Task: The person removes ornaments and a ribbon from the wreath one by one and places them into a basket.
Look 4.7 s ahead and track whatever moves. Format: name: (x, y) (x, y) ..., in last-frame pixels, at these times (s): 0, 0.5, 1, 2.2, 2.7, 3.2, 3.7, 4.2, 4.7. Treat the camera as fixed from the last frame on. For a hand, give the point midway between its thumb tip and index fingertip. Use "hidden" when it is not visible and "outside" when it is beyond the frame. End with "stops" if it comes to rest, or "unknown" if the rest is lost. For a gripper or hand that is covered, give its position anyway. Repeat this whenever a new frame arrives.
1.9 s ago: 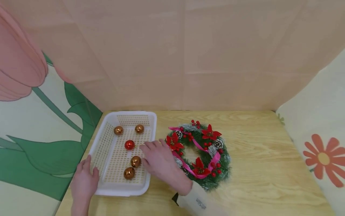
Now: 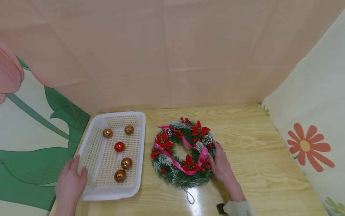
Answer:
pink satin ribbon: (198, 167) (198, 167) (198, 167) (198, 167) (198, 164) (196, 159) (190, 146) (163, 141) (141, 135)
left hand: (87, 161) (125, 147) (179, 158) (182, 167) (187, 169) (184, 156) (174, 143) (148, 135) (110, 134)

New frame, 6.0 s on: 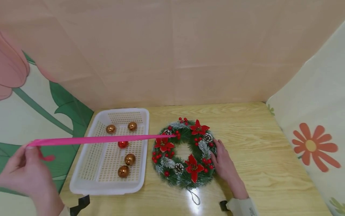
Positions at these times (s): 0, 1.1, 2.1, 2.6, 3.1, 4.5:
pink satin ribbon: (100, 139) (127, 145) (143, 139) (140, 135) (141, 135) (141, 144)
left hand: (36, 144) (99, 124) (140, 136) (180, 139) (180, 140) (144, 131)

